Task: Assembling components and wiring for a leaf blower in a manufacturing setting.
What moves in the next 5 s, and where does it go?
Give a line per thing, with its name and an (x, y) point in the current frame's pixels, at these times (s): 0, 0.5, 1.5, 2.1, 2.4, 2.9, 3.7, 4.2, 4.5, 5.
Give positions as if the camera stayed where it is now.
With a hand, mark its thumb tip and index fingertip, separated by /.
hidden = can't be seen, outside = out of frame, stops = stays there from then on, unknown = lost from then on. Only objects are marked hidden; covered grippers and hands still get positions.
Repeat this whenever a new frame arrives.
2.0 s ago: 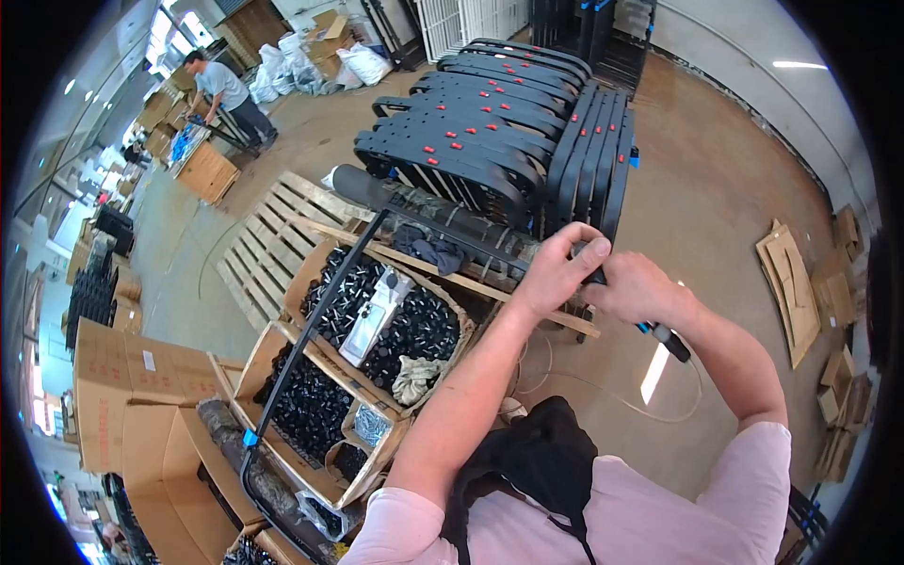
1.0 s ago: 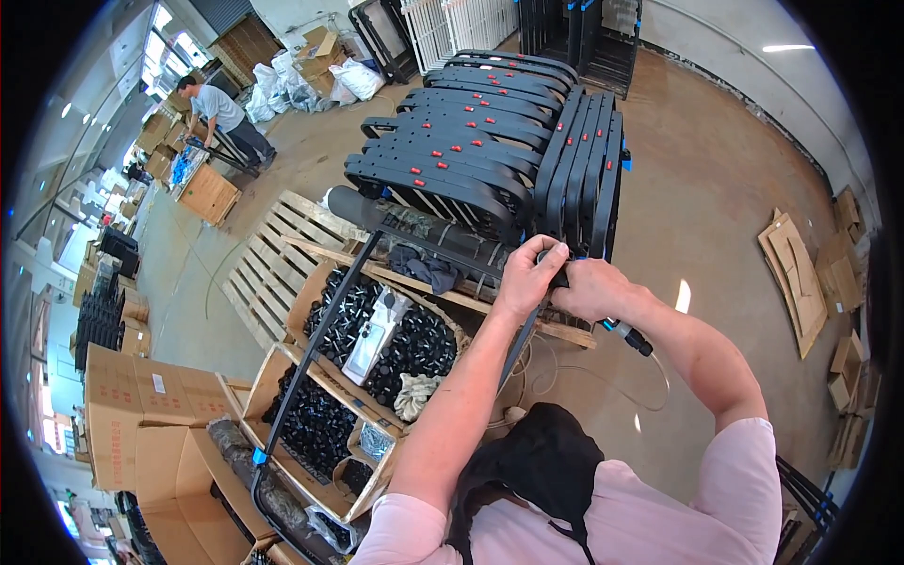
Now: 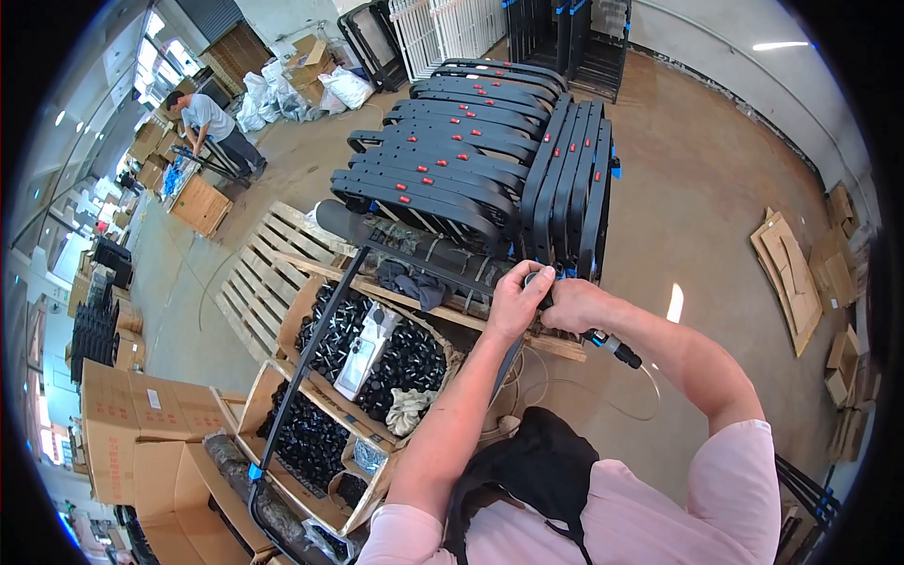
black pneumatic drill: (554, 302) (561, 305) (567, 311) (572, 311) (572, 313) (571, 310) (346, 216) (355, 214) stops
left hand: (549, 272)/(550, 279) (380, 352)/(358, 347) (339, 374)/(359, 369) (334, 376)/(360, 370) (343, 367)/(360, 362) (378, 379)/(356, 361) (323, 188)/(336, 198) (335, 193)/(347, 200) (333, 197)/(346, 203) (335, 201)/(346, 206)
right hand: (549, 324)/(558, 318) (558, 323)/(567, 313) (570, 329)/(573, 327) (576, 332)/(573, 328) (574, 332)/(573, 329) (568, 327)/(583, 332) (339, 226)/(353, 232) (349, 226)/(363, 231) (352, 228)/(368, 232) (356, 233)/(368, 235)

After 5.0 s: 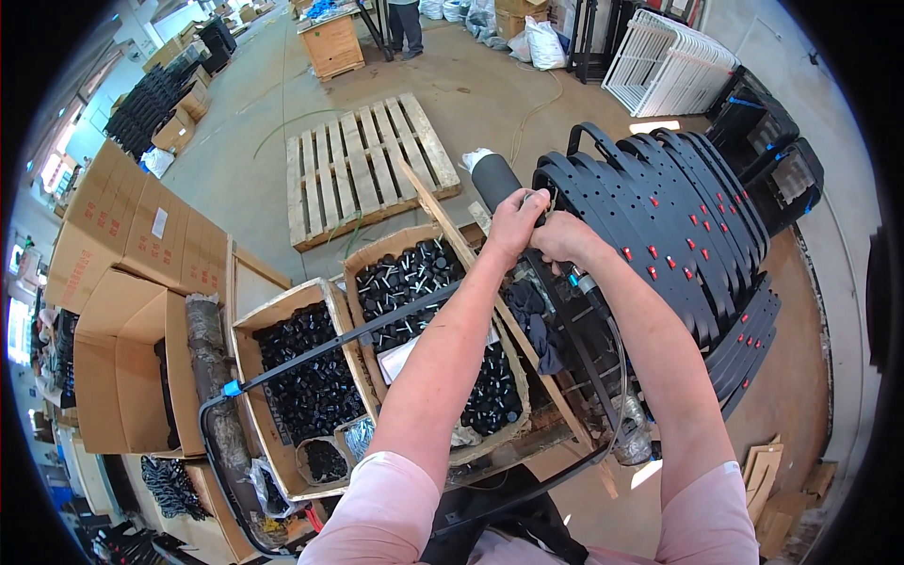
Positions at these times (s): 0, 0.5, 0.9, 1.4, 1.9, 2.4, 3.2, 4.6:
black pneumatic drill: (548, 230) (554, 224) (548, 219) (346, 311) (340, 313) (337, 318) (374, 303) outside
left hand: (544, 191)/(547, 204) (553, 185)/(556, 195) (542, 185)/(545, 197) (325, 272)/(341, 280) (319, 277)/(335, 285) (316, 287)/(333, 284) (331, 272)/(340, 263) (434, 558)/(445, 547)
right hand: (538, 244)/(548, 257) (545, 243)/(542, 240) (538, 241)/(538, 238) (334, 331)/(357, 337) (329, 333)/(350, 336) (332, 336)/(353, 346) (357, 315)/(353, 305) outside/(456, 563)

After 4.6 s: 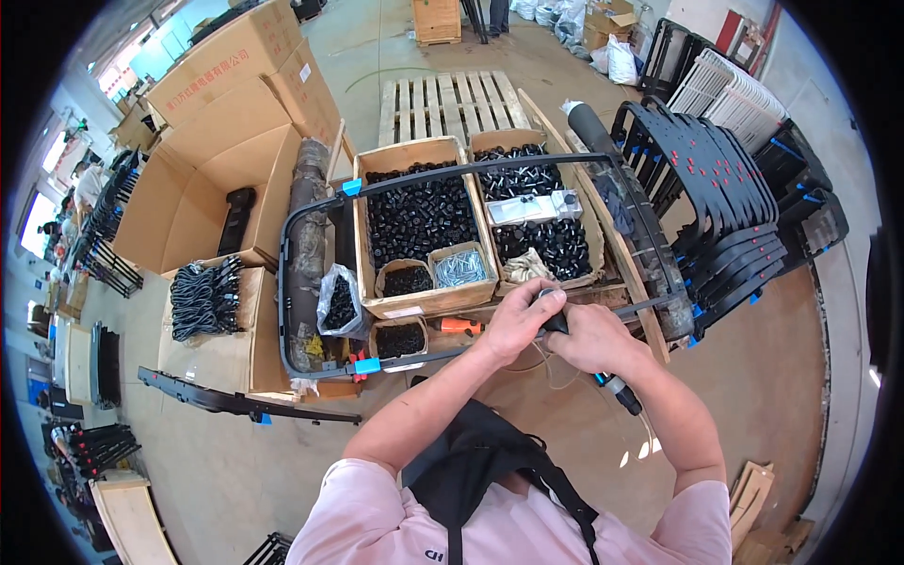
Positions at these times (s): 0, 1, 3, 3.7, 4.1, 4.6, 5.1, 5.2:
black pneumatic drill: (561, 323) (553, 333) (371, 264) (367, 259) stops
left hand: (559, 295)/(562, 298) (552, 308)/(555, 309) (361, 237)/(360, 257) (360, 236)/(358, 256) (362, 234)/(361, 257) (365, 233)/(356, 252) stops
right hand: (551, 338)/(563, 334) (542, 345)/(556, 332) (374, 280)/(373, 246) (368, 278)/(371, 243) (372, 275)/(373, 238) (369, 273)/(375, 230) (370, 270)/(369, 243) (370, 271)/(369, 246)

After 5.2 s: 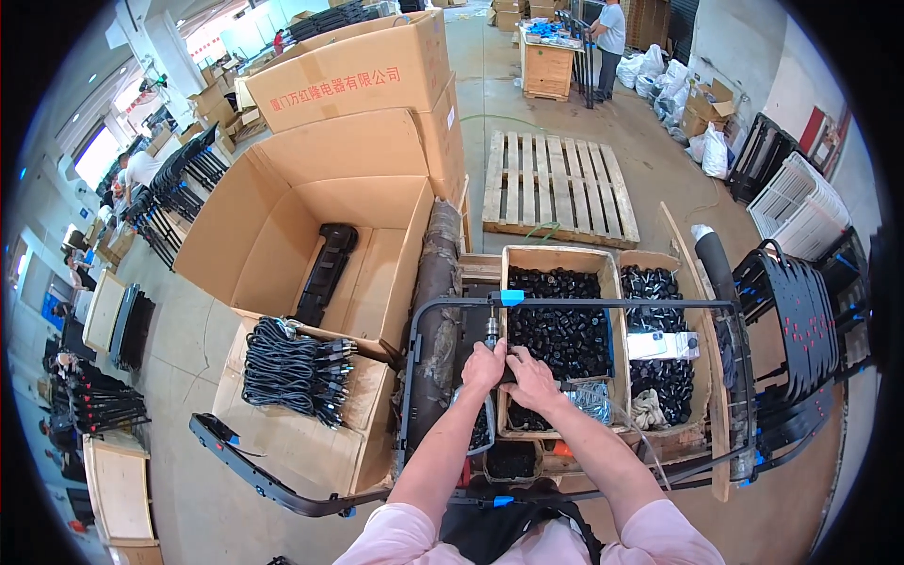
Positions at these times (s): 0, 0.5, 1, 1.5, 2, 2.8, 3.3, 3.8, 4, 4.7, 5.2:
black pneumatic drill: (501, 364) (503, 369) (515, 377) (516, 372) (517, 367) (518, 360) (520, 362) (521, 369) (521, 378) (507, 553) (490, 546)
left hand: (504, 340)/(483, 352) (504, 345)/(480, 355) (515, 357)/(490, 362) (517, 351)/(492, 356) (519, 347)/(491, 349) (521, 338)/(493, 342) (525, 343)/(496, 346) (526, 348)/(498, 351) (524, 355)/(496, 359) (507, 540)/(503, 537) (486, 527)/(484, 531)
right hand: (507, 389)/(510, 361) (506, 392)/(509, 367) (518, 402)/(525, 369) (520, 396)/(530, 360) (522, 390)/(533, 354) (525, 385)/(528, 353) (525, 389)/(528, 362) (526, 394)/(529, 367) (525, 402)/(528, 375) outside/(519, 549) (495, 564)/(503, 537)

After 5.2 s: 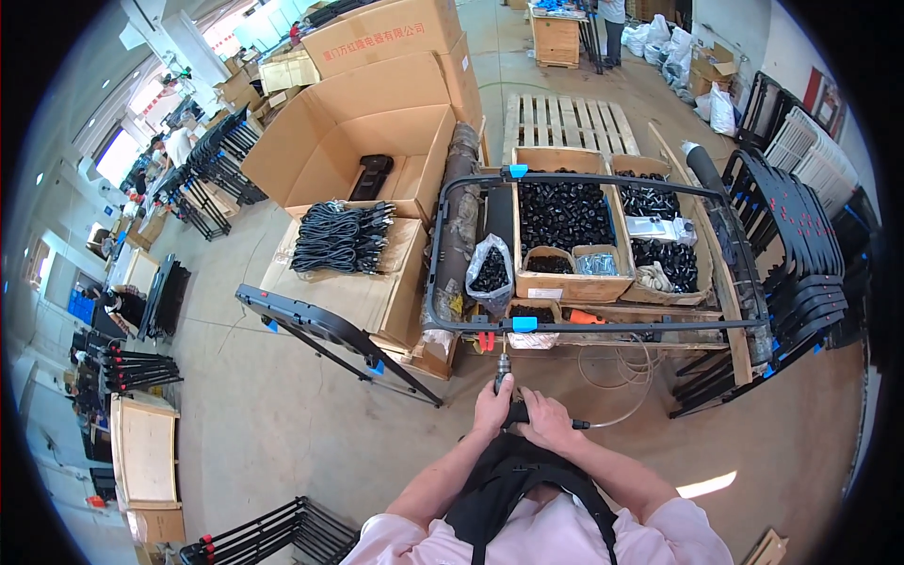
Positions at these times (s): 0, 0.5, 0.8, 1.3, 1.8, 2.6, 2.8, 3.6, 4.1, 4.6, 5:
black pneumatic drill: (514, 404) (513, 399) (513, 395) (509, 397) (509, 403) (525, 401) (527, 399) (526, 394) (525, 403) (554, 417) (652, 385)
left hand: (510, 376)/(508, 391) (509, 371)/(504, 386) (509, 367)/(502, 382) (508, 369)/(502, 382) (507, 376)/(504, 391) (524, 373)/(520, 388) (527, 371)/(521, 387) (527, 365)/(517, 377) (525, 375)/(520, 389) (549, 408)/(539, 411) (617, 362)/(618, 361)
right hand: (520, 426)/(527, 390) (519, 422)/(527, 383) (519, 418)/(528, 377) (515, 418)/(519, 395) (517, 426)/(521, 402) (534, 423)/(543, 388) (534, 422)/(545, 383) (534, 416)/(537, 393) (534, 423)/(536, 400) (556, 438)/(569, 415) (643, 399)/(662, 387)

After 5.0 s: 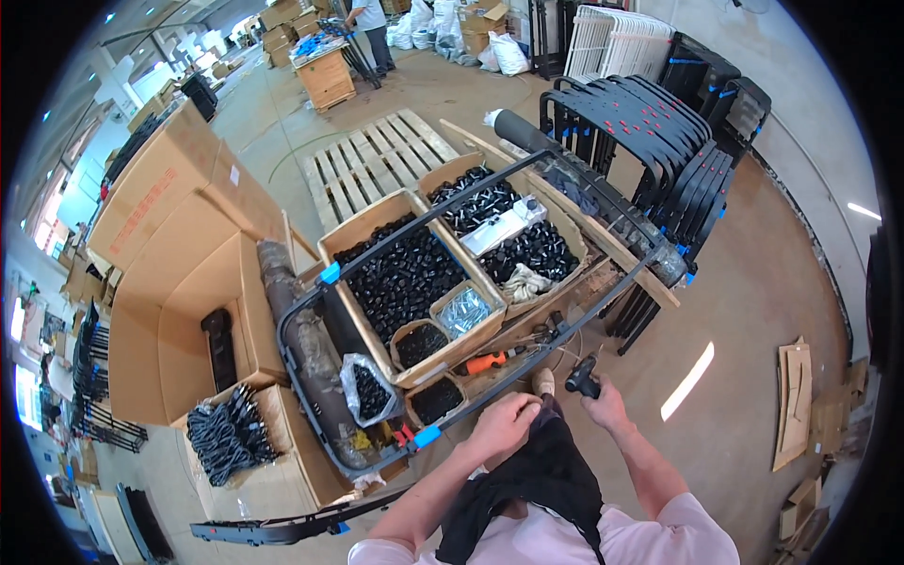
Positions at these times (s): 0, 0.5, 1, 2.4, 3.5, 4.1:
black pneumatic drill: (583, 380) (586, 302) stops
black threaded foot knob: hidden hidden (520, 261) (540, 155) stops
black threaded foot knob: hidden hidden hidden (620, 263) (660, 262) (660, 263)
left hand: (535, 408)/(536, 402) (531, 272)/(529, 268) (532, 269)/(523, 259) (538, 157)/(543, 150) stops
right hand: (583, 400)/(594, 375) (586, 320)/(590, 298) (611, 333)/(615, 335) (621, 270)/(615, 258) (657, 265)/(661, 258) (654, 265)/(666, 262)

